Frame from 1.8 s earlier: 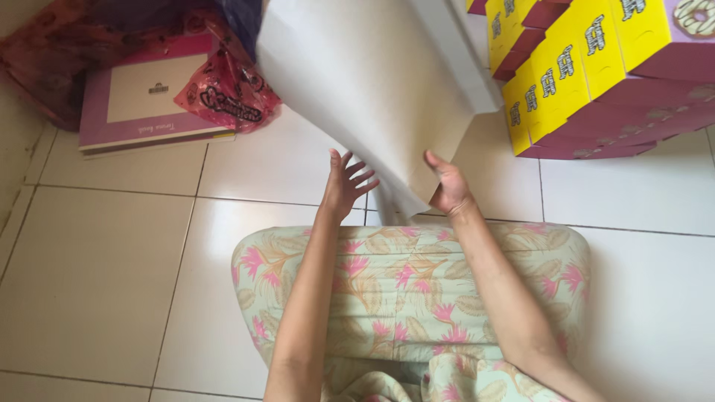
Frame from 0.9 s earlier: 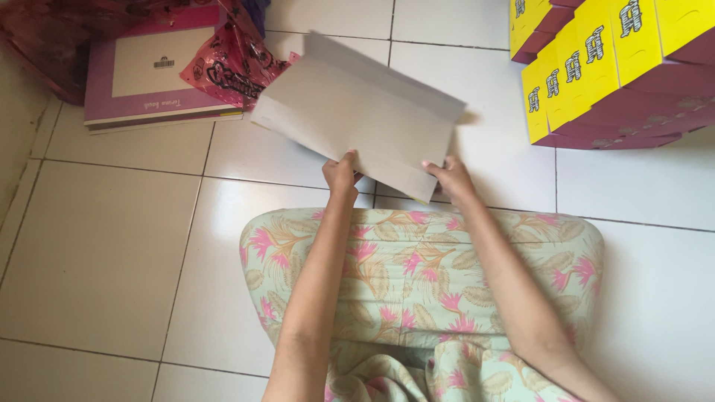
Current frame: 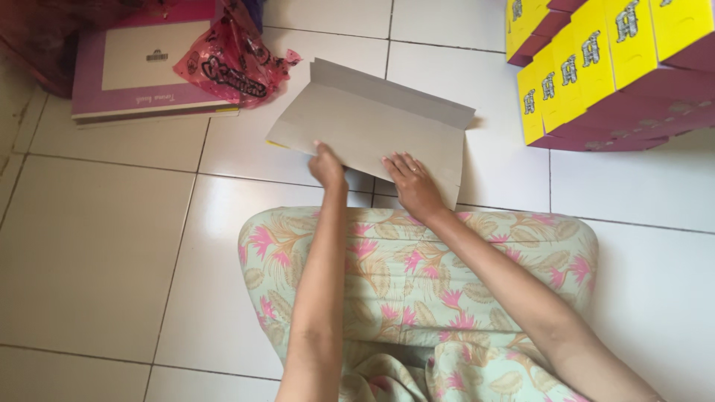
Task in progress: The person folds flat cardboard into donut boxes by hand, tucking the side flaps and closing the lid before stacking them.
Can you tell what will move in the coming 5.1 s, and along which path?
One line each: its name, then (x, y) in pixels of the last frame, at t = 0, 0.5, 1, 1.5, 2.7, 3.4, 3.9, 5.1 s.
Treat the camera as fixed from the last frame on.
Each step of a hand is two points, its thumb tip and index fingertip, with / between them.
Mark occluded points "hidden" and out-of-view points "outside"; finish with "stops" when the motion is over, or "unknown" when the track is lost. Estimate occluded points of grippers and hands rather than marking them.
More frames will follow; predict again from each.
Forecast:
flat cardboard donut box blank: (374, 128) (380, 124) (391, 116) (386, 120) (405, 90) (409, 86) (413, 94) (396, 100)
left hand: (317, 140)/(329, 153) (278, 145)/(291, 141) (285, 134)/(304, 133) (319, 150)/(301, 156) (391, 161)/(378, 164) (382, 149)/(375, 127) (349, 142)/(318, 129) (341, 175)/(338, 177)
right hand: (401, 177)/(386, 156) (451, 164)/(437, 154) (509, 132)/(508, 123) (453, 109)/(453, 79) (416, 162)/(436, 166) (387, 133)/(396, 116) (486, 142)/(503, 141) (448, 178)/(457, 172)

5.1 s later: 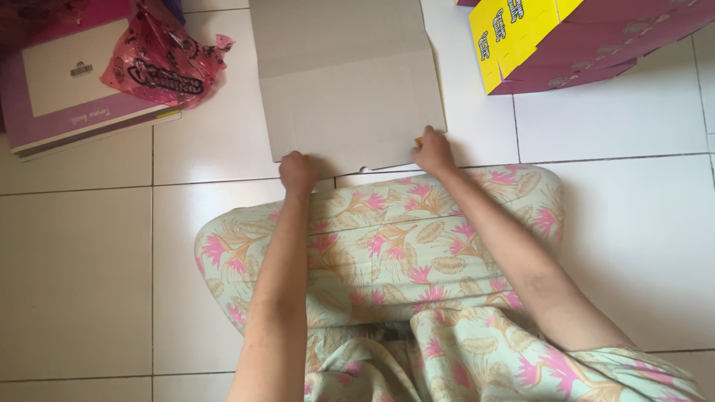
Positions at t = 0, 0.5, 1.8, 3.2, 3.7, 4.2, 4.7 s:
flat cardboard donut box blank: (349, 73) (341, 77) (340, 76) (350, 83) (344, 92) (353, 81) (358, 79)
left hand: (306, 161)/(303, 164) (312, 169)/(310, 169) (300, 166)/(299, 169) (308, 173)/(304, 182) (301, 159)/(265, 159) (328, 149)/(300, 121) (311, 128)/(305, 114)
right hand: (415, 149)/(424, 140) (407, 144)/(409, 145) (422, 137)/(421, 143) (427, 144)/(432, 164) (422, 137)/(447, 116) (404, 120)/(425, 100) (406, 115)/(416, 93)

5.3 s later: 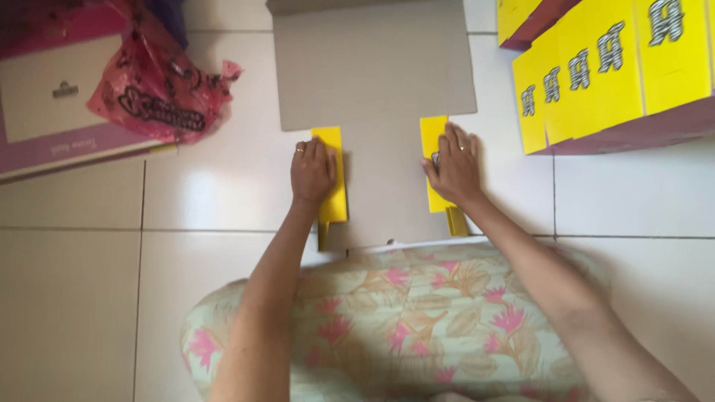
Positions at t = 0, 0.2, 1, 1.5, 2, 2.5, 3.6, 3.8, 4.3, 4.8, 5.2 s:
flat cardboard donut box blank: (380, 121) (376, 131) (374, 118) (371, 116) (371, 119) (370, 120) (368, 120) (372, 120) (374, 108) (360, 112) (353, 114)
left hand: (331, 151)/(322, 143) (322, 140)/(313, 137) (306, 122)/(260, 113) (305, 128)/(300, 115) (276, 106)/(278, 109) (266, 104)/(282, 114) (327, 133)/(310, 117) (319, 131)/(313, 122) (329, 111)/(318, 86) (353, 185)/(321, 147) (250, 79)/(229, 80)
right hand: (424, 161)/(442, 138) (426, 128)/(434, 135) (430, 112)/(447, 103) (413, 116)/(441, 87) (415, 117)/(441, 88) (415, 119)/(439, 93) (425, 116)/(427, 115) (429, 118)/(428, 113) (413, 117)/(430, 87) (402, 130)/(427, 97) (428, 171)/(457, 142)

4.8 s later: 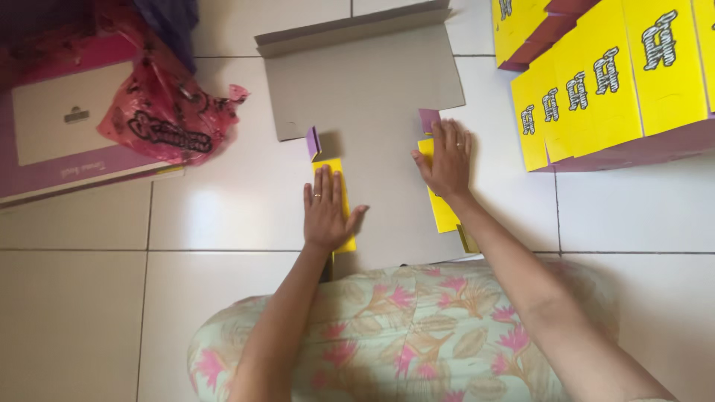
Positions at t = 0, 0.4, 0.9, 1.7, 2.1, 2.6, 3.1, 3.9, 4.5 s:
flat cardboard donut box blank: (371, 134) (363, 136) (338, 112) (358, 136) (346, 118) (351, 124) (374, 118) (370, 120) (378, 116)
left hand: (364, 205)/(333, 169) (265, 105)/(246, 106) (258, 77)/(265, 81) (323, 176)/(311, 162) (335, 226)/(313, 225) (284, 205)/(241, 200) (301, 201)/(296, 190) (330, 193)/(308, 162) (345, 168)/(326, 146)
right hand: (412, 151)/(436, 119) (438, 191)/(467, 162) (430, 196)/(454, 156) (403, 207)/(400, 206) (440, 150)/(441, 149) (432, 191)/(456, 164) (455, 183)/(468, 158) (427, 176)/(447, 143) (409, 187)/(437, 145)

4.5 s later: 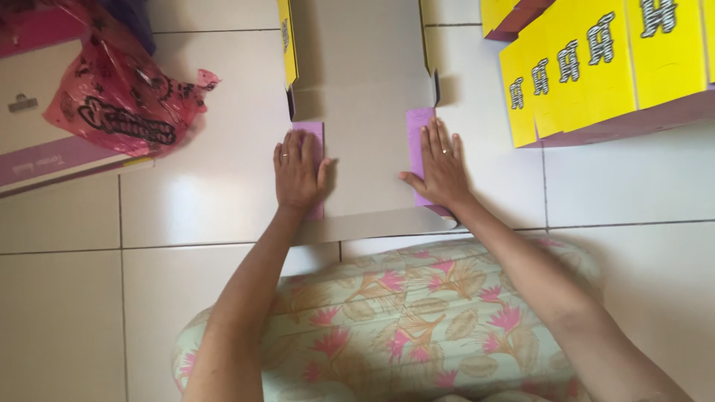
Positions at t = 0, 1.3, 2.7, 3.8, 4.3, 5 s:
flat cardboard donut box blank: (363, 100) (359, 114) (364, 111) (366, 121) (352, 106) (353, 107)
left hand: (331, 160)/(310, 136) (298, 207)/(291, 208) (307, 201)/(301, 135) (303, 190)/(293, 123) (253, 209)/(237, 222) (282, 222)/(265, 217)
right hand: (400, 175)/(427, 128) (398, 176)/(422, 135) (402, 175)/(424, 132) (403, 162)/(432, 122) (457, 170)/(452, 181) (446, 193)/(452, 185)

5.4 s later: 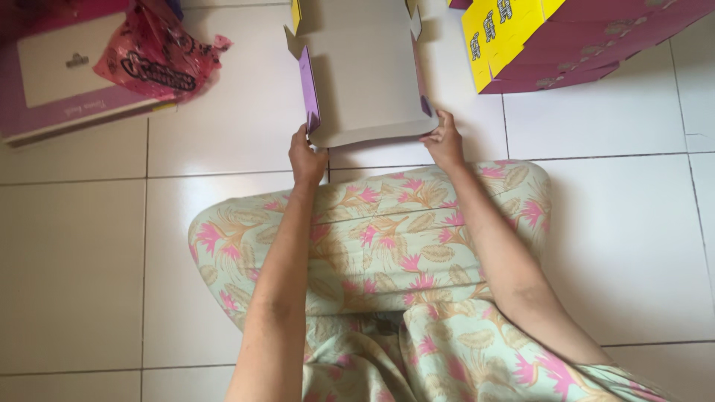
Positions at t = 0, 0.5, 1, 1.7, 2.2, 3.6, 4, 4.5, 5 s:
flat cardboard donut box blank: (360, 50) (356, 43) (355, 54) (359, 53) (360, 46) (367, 62) (374, 61) (367, 64) (367, 62)
left hand: (322, 147)/(308, 124) (318, 128)/(312, 117) (305, 123)/(305, 122) (308, 122)/(307, 118) (308, 144)/(314, 134) (344, 145)/(316, 135) (342, 149)/(329, 135) (327, 147)/(336, 129) (333, 140)/(329, 128)
right hand: (426, 138)/(437, 112) (438, 117)/(442, 107) (438, 115)/(435, 109) (446, 106)/(441, 102) (441, 130)/(434, 122) (344, 171)/(352, 161) (346, 161)/(356, 163) (350, 171)/(356, 167) (349, 174)/(357, 170)

